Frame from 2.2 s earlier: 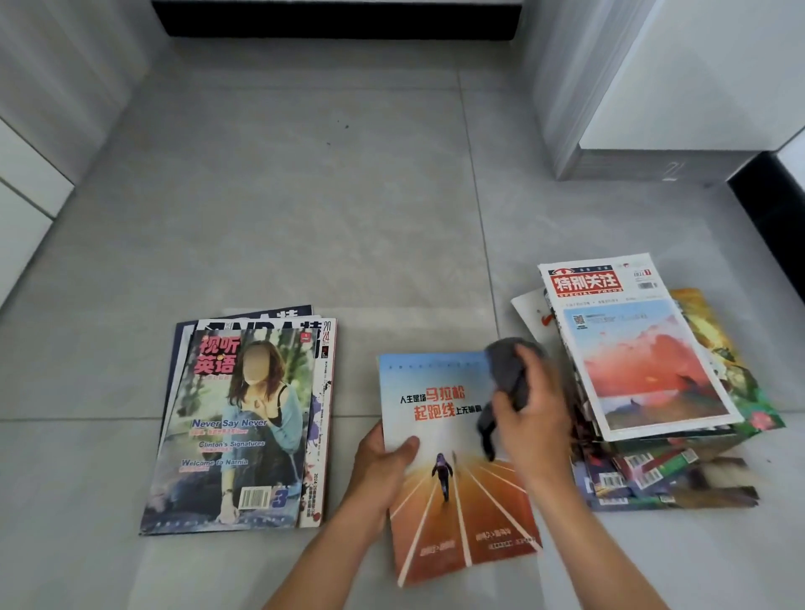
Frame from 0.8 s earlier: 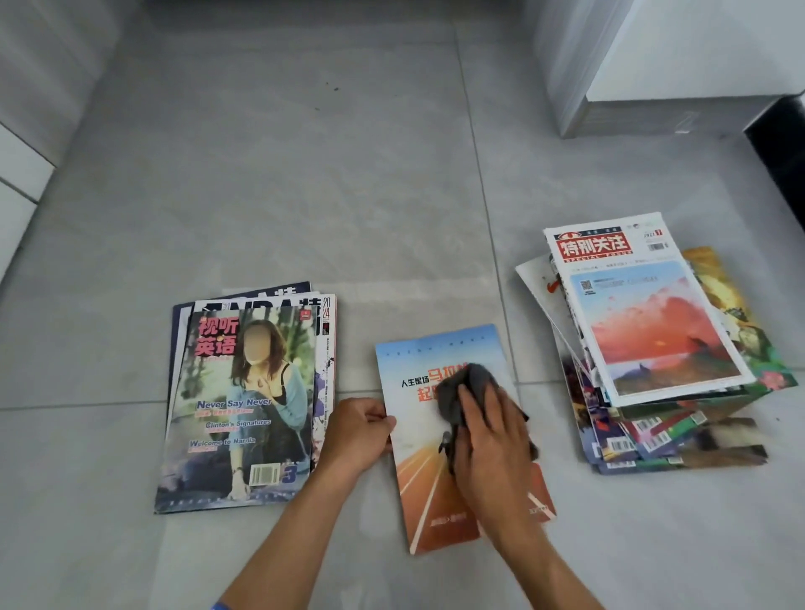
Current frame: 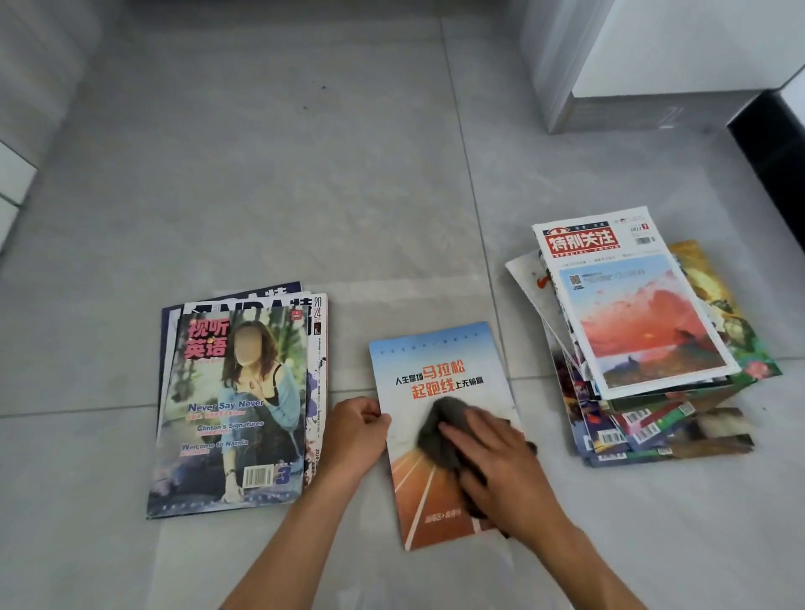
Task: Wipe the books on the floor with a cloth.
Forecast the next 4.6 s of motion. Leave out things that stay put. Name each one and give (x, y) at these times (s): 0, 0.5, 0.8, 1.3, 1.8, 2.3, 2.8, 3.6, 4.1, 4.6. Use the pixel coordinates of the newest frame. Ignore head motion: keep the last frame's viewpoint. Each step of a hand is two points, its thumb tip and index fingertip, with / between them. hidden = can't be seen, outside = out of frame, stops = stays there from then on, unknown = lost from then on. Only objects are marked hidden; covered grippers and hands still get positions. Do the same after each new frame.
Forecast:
dark gray cloth: (450, 434) (423, 445) (525, 323) (487, 314) (458, 323) (442, 298) (444, 353) (452, 301) (488, 346) (544, 354)
magazine with pink landscape front and runner back cover: (447, 430) (448, 437) (459, 431) (445, 419) (430, 451) (419, 463) (394, 345) (462, 396) (440, 416) (410, 370)
left hand: (385, 419)/(393, 421) (416, 412)/(409, 395) (414, 396)/(428, 385) (417, 365)/(427, 367) (436, 382)/(409, 400) (435, 365)/(422, 384) (398, 336)/(412, 334) (431, 343)/(425, 353) (387, 347)/(387, 350) (334, 315)/(327, 290)
right hand: (466, 469)/(447, 424) (438, 481)/(417, 421) (514, 346)/(516, 288) (502, 328)/(464, 278) (474, 354)/(434, 294) (465, 322)/(452, 254) (460, 394)/(446, 332) (463, 332)/(432, 272) (499, 375)/(466, 320) (527, 365)/(521, 328)

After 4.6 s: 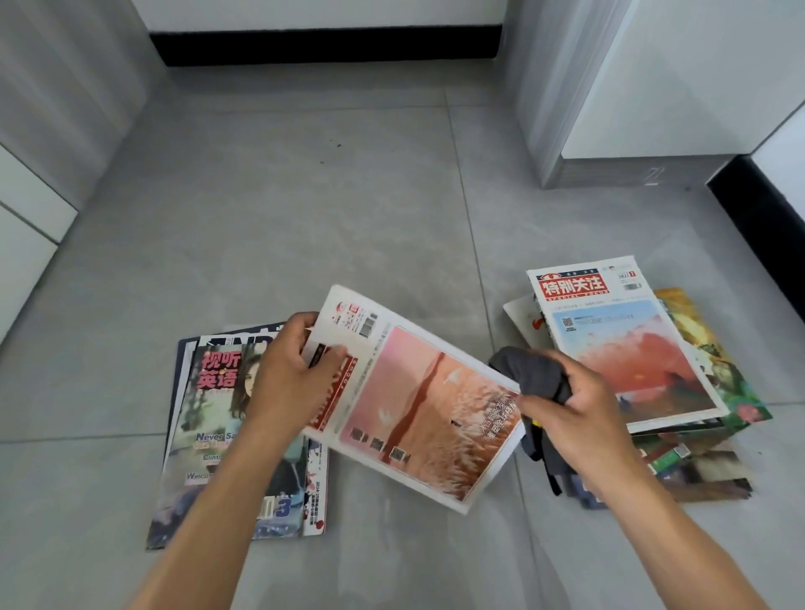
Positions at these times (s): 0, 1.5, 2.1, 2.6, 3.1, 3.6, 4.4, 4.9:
dark gray cloth: (535, 390) (488, 369) (495, 498) (554, 462) (638, 450) (458, 529) (529, 424) (460, 420)
magazine with pink landscape front and runner back cover: (409, 400) (426, 397) (427, 417) (465, 361) (625, 342) (627, 350) stops
magazine with woman on front and black back cover: (233, 438) (233, 438) (233, 438) (233, 438) (233, 438) (233, 438) (321, 415) (426, 425)
left hand: (341, 349)/(335, 326) (418, 394)/(445, 380) (405, 479)/(469, 448) (375, 381)/(340, 324) (391, 409)/(401, 371) (302, 415)/(285, 389) (271, 406)/(270, 399) (385, 436)/(376, 436)
right hand: (520, 401)/(513, 365) (506, 393)/(496, 343) (476, 448)/(478, 445) (518, 403)/(533, 380) (651, 385)/(628, 399) (433, 476)/(442, 506) (521, 406)/(534, 386) (434, 452)/(443, 416)

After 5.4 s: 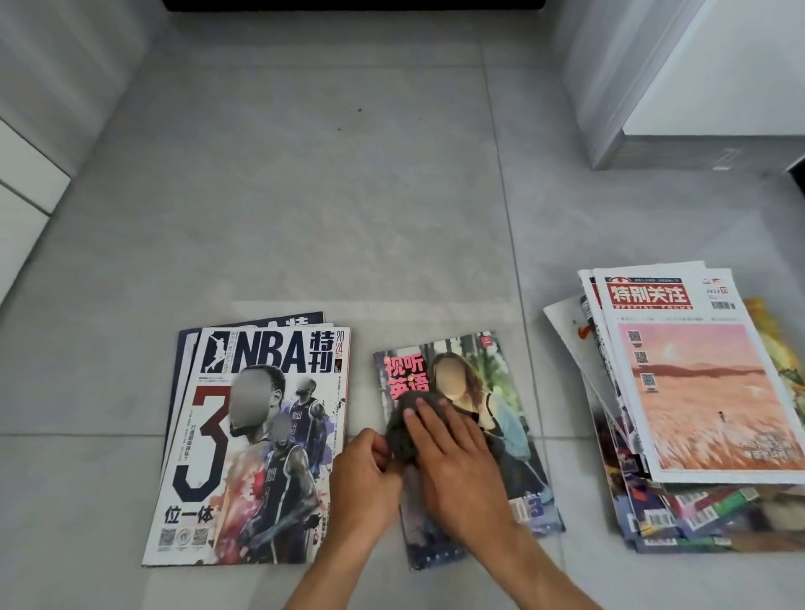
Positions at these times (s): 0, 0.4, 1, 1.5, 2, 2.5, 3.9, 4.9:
dark gray cloth: (418, 425) (409, 374) (388, 391) (426, 425) (473, 481) (422, 411) (474, 353) (501, 363)
magazine with woman on front and black back cover: (463, 447) (462, 446) (459, 445) (460, 446) (456, 444) (460, 446) (465, 448) (470, 471)
left hand: (398, 465)/(394, 458) (399, 460)/(396, 460) (399, 462)/(398, 460) (386, 459)/(394, 460) (389, 453)/(391, 454) (391, 454)/(395, 457) (391, 453)/(395, 453) (435, 414)/(423, 439)
right hand: (426, 461)/(413, 411) (404, 400)/(392, 360) (402, 412)/(383, 376) (450, 446)/(438, 403) (487, 506)/(466, 463) (431, 424)/(406, 387) (475, 370)/(463, 331) (531, 385)/(489, 317)

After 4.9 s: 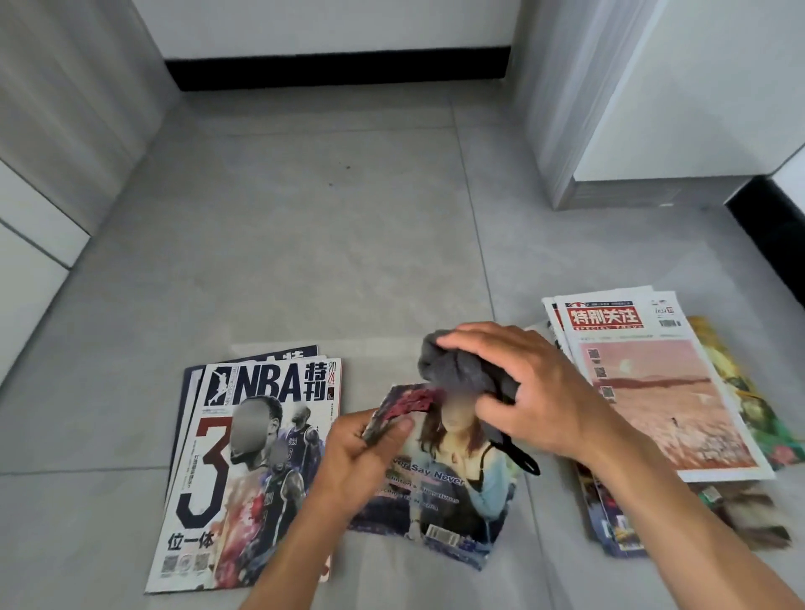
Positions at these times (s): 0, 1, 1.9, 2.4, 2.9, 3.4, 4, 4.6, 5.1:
dark gray cloth: (465, 375) (543, 418) (530, 416) (517, 404) (444, 472) (581, 458) (508, 443) (572, 510) (453, 527)
magazine with woman on front and black back cover: (440, 468) (431, 465) (403, 415) (399, 398) (350, 394) (430, 413) (427, 478) (451, 455) (459, 474)
left hand: (414, 425)/(405, 449) (388, 422)/(379, 443) (436, 458)/(427, 450) (428, 450)/(415, 444) (398, 427)/(394, 430) (403, 430)/(354, 355) (421, 421)/(425, 421) (378, 453)/(380, 437) (398, 476)/(394, 478)
right hand: (491, 393)/(453, 336) (513, 407)/(528, 355) (505, 403)/(533, 376) (498, 404)/(526, 363) (451, 513)/(442, 442) (559, 465)/(546, 442) (528, 468)/(492, 423) (529, 487)/(531, 448) (415, 568)/(407, 506)

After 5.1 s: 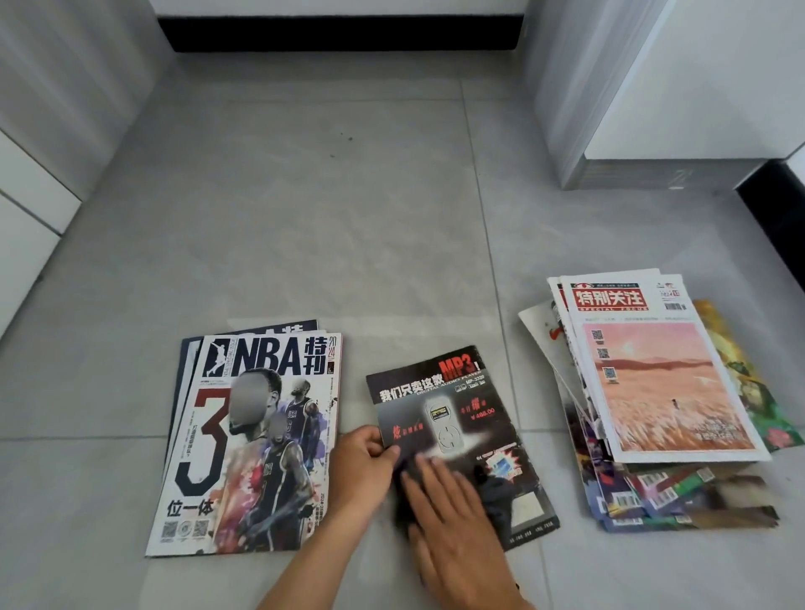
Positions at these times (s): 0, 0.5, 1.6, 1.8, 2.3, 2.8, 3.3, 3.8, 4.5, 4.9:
dark gray cloth: (450, 501) (438, 496) (492, 419) (419, 527) (418, 395) (486, 373) (481, 332) (435, 428) (547, 407) (718, 449)
magazine with woman on front and black back cover: (458, 450) (459, 453) (450, 458) (457, 456) (456, 463) (464, 471) (440, 448) (417, 372) (408, 359) (634, 317)
left hand: (397, 451)/(393, 453) (396, 440)/(388, 458) (385, 444)/(384, 461) (386, 444)/(389, 458) (391, 447)/(397, 459) (403, 442)/(406, 411) (393, 415)/(427, 414) (410, 401)/(405, 355) (390, 360)/(396, 353) (419, 385)/(422, 374)
right hand: (412, 539)/(405, 480) (434, 529)/(419, 476) (488, 431)/(493, 396) (422, 567)/(408, 521) (434, 407)/(426, 372) (489, 401)/(476, 349) (494, 355)/(462, 312) (452, 461)/(428, 390) (559, 405)/(562, 376) (719, 411)/(736, 406)

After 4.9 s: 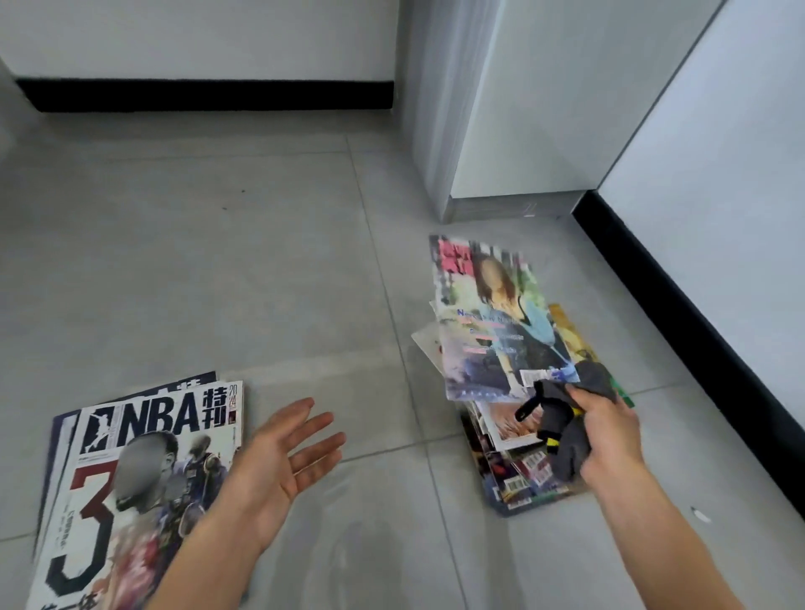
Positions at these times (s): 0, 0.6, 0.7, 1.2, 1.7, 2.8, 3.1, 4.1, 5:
dark gray cloth: (569, 421) (393, 496) (345, 535) (343, 522) (359, 511) (361, 408) (284, 421) (330, 527) (317, 526)
magazine with woman on front and black back cover: (501, 325) (513, 348) stops
white NBA magazine with large number 3: (141, 503) (141, 503) (147, 513) (188, 489) (362, 483) (360, 483) (364, 483) (366, 484) (364, 477)
left hand: (311, 414)/(317, 404) (194, 479)/(170, 479) (159, 507)/(82, 512) (131, 491)/(119, 481) (297, 479)/(304, 488) (306, 491)/(294, 496) (307, 493)/(297, 503) (292, 501)/(292, 499) (273, 484)/(289, 488)
right hand: (563, 390)/(576, 384) (375, 506)/(380, 469) (335, 544)/(334, 499) (345, 520)/(350, 479) (343, 527)/(351, 482) (376, 427)/(364, 393) (289, 439)/(276, 411) (334, 566)/(308, 519) (342, 550)/(300, 532)

